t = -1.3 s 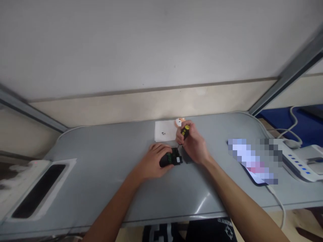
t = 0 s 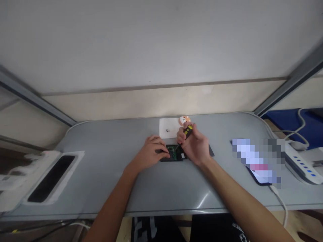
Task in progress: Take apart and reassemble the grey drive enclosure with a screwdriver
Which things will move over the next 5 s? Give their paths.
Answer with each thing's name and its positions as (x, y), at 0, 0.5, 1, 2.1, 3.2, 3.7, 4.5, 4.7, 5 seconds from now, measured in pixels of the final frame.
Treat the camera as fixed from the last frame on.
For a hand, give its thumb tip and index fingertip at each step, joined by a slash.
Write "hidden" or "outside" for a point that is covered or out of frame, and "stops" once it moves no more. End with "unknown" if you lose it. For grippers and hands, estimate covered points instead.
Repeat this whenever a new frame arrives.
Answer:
black and yellow screwdriver: (187, 133) (194, 128) (209, 123) (213, 123) (201, 137) (197, 136) (197, 137) (200, 140) (196, 176)
green circuit board: (177, 153) (177, 153) (177, 153) (177, 154) (182, 172) stops
dark grey enclosure base: (172, 155) (171, 155) (171, 153) (173, 154) (171, 153) (168, 147) stops
grey enclosure cover with red lettering: (202, 151) (202, 151) (202, 151) (202, 151) (198, 151) (192, 146) (193, 147) stops
left hand: (171, 154)/(169, 156) (173, 152)/(171, 153) (180, 131)/(178, 132) (182, 162)/(184, 144) (161, 147)/(162, 145) (158, 142)/(160, 139) (158, 144)/(159, 142) (157, 143)/(159, 142) (156, 142)/(158, 139)
right hand: (193, 123)/(188, 129) (204, 117)/(198, 123) (221, 112)/(216, 117) (226, 110)/(219, 117) (192, 143)/(191, 137) (188, 140)/(188, 140) (191, 138)/(190, 140) (191, 144)/(190, 145) (185, 187)/(182, 175)

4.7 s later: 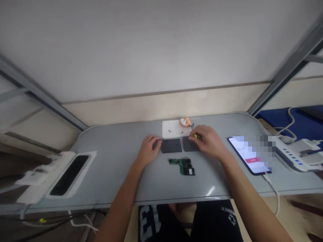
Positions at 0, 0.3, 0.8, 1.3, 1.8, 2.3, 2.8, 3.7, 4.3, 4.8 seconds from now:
black and yellow screwdriver: (199, 136) (197, 167) (197, 165) (201, 185) (203, 185) (204, 155) (202, 144) (182, 141) (181, 147) (208, 127)
green circuit board: (184, 166) (184, 165) (185, 162) (185, 162) (185, 162) (185, 162) (185, 162) (175, 139) (173, 143) (177, 144)
left hand: (161, 141)/(162, 141) (160, 141)/(162, 138) (159, 140)/(161, 138) (157, 139)/(160, 137) (157, 139)/(160, 139) (162, 143)/(164, 139) (162, 142)/(164, 139) (160, 143)/(163, 140) (162, 143)/(165, 142) (179, 150)/(180, 137)
right hand: (191, 141)/(190, 141) (188, 177)/(184, 168) (190, 174)/(186, 165) (190, 194)/(188, 197) (192, 189)/(192, 195) (192, 155)/(189, 151) (194, 144)/(192, 142) (178, 148)/(176, 143) (177, 154)/(175, 147) (208, 121)/(202, 122)

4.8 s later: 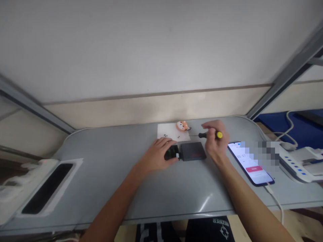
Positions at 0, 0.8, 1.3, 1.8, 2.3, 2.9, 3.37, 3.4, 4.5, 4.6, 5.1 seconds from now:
black and yellow screwdriver: (207, 135) (198, 131) (198, 131) (193, 136) (194, 138) (190, 141) (186, 140) (185, 139) (185, 136) (185, 138) (183, 140)
left hand: (175, 158)/(176, 144) (174, 160)/(176, 144) (173, 154)/(173, 142) (169, 145)/(169, 147) (173, 155)/(172, 141) (174, 158)/(177, 146) (175, 159)/(176, 151) stops
right hand: (208, 128)/(201, 128) (201, 122)/(196, 130) (204, 121)/(197, 130) (196, 125)/(190, 134) (194, 128)/(192, 137) (188, 132)/(188, 141) (180, 133)/(184, 141) (177, 133)/(183, 141) (178, 131)/(183, 139) (178, 132)/(184, 140) (175, 136)/(183, 142)

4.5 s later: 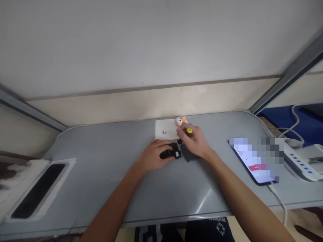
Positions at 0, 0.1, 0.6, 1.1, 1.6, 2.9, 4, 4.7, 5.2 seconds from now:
black and yellow screwdriver: (185, 135) (185, 137) (183, 139) (185, 132) (182, 130) (185, 130) (186, 126) (180, 130) (177, 133)
left hand: (174, 158)/(173, 152) (174, 158)/(173, 152) (174, 158)/(174, 152) (174, 158)/(174, 153) (174, 157)/(174, 152) (175, 157)/(175, 152) (165, 143)/(165, 141) (162, 142)/(164, 140) (157, 144)/(162, 147)
right hand: (177, 130)/(183, 138) (177, 130)/(184, 139) (174, 135)/(182, 142) (179, 127)/(174, 129) (186, 121)/(182, 128) (188, 119)/(180, 123) (193, 114)/(188, 121) (185, 121)/(181, 126) (180, 125)/(179, 130)

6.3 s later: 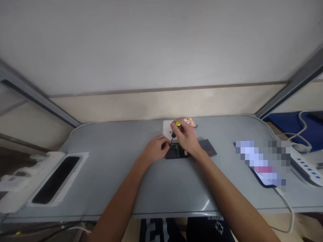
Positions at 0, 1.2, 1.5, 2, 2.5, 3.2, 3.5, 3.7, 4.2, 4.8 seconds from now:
black and yellow screwdriver: (175, 131) (179, 130) (177, 131) (178, 132) (179, 131) (180, 132) (178, 132) (182, 130) (181, 131) (181, 133)
right hand: (172, 124)/(173, 130) (180, 122)/(177, 129) (174, 126)/(173, 132) (183, 121)/(173, 124) (184, 119)/(174, 124) (179, 122)/(181, 127) (180, 121)/(177, 125) (180, 122)/(181, 126) (183, 120)/(179, 124) (180, 122)/(181, 127)

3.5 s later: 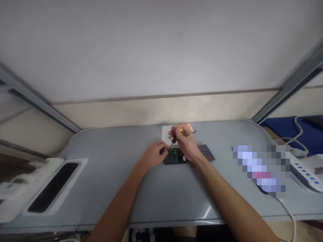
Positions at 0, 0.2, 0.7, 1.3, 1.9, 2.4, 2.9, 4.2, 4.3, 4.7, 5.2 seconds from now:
black and yellow screwdriver: (176, 138) (180, 136) (179, 136) (179, 139) (182, 135) (185, 132) (219, 154) (190, 133) (188, 133) (192, 132) (193, 139)
dark grey enclosure base: (174, 157) (174, 157) (174, 158) (174, 158) (174, 158) (174, 157) (175, 157) (179, 158) (179, 158) (180, 152) (178, 153)
grey enclosure cover with red lettering: (202, 154) (202, 154) (202, 154) (202, 154) (202, 154) (202, 154) (204, 151) (181, 153) (181, 152) (180, 148) (179, 148)
left hand: (165, 149)/(169, 151) (166, 149)/(169, 152) (165, 149)/(170, 151) (166, 149)/(170, 151) (166, 149)/(170, 152) (169, 153)/(171, 149) (167, 165)/(168, 144) (172, 158)/(175, 152) (172, 157)/(174, 152) (169, 148)/(170, 155) (165, 148)/(168, 145)
right hand: (178, 126)/(175, 130) (177, 127)/(179, 131) (180, 125)/(178, 130) (177, 128)/(179, 133) (182, 125)/(181, 129) (187, 122)/(186, 124) (210, 159)/(201, 148) (195, 125)/(190, 132) (193, 126)/(188, 133) (198, 125)/(192, 132) (196, 130)/(193, 138)

